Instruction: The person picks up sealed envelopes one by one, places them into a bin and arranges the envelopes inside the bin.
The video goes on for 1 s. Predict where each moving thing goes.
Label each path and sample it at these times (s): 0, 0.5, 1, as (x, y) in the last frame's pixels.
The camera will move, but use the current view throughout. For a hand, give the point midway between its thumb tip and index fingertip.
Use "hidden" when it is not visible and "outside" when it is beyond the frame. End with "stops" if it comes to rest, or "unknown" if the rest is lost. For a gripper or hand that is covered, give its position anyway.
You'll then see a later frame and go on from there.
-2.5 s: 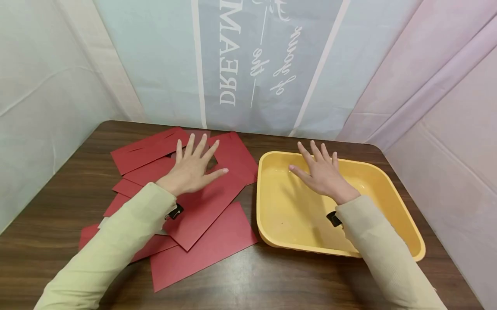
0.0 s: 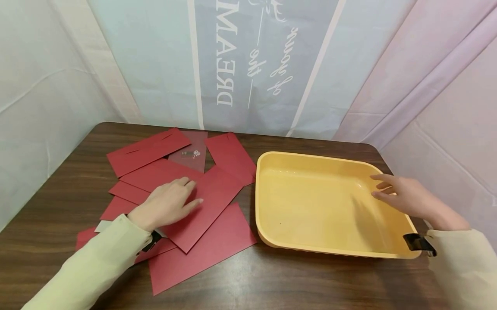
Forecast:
left hand: (199, 195) (195, 198) (187, 202)
right hand: (377, 186) (392, 188) (401, 191)

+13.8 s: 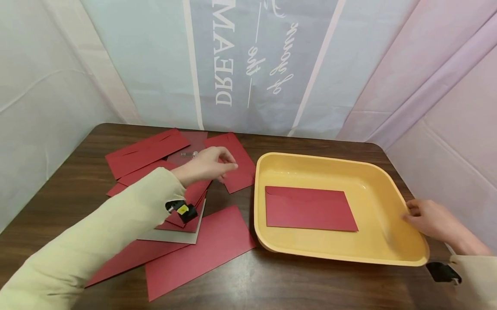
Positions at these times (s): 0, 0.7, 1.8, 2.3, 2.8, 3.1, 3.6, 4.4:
red envelope: (150, 172) (150, 172) (150, 172) (150, 172) (150, 172) (172, 184) stops
left hand: (239, 166) (210, 173) (181, 178) (163, 176) (152, 176) (145, 180) stops

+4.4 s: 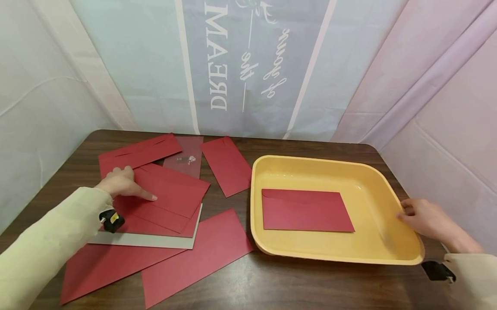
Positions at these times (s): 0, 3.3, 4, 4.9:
red envelope: (169, 189) (189, 176) (209, 176) (242, 185)
left hand: (140, 186) (147, 154) (166, 152) (200, 160)

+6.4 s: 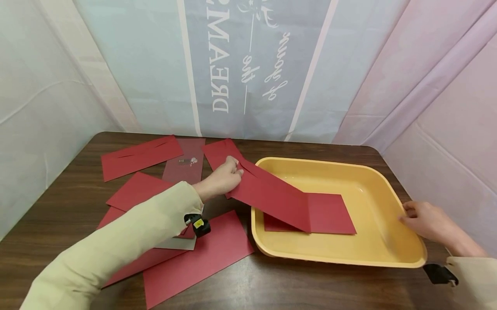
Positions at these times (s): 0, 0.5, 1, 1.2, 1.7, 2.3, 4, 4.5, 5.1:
red envelope: (271, 195) (283, 196) (292, 198) (296, 200) (303, 205) (307, 210) stops
left hand: (244, 167) (256, 168) (267, 176) (271, 182) (276, 186) (277, 200) (276, 190) (255, 180) (236, 178)

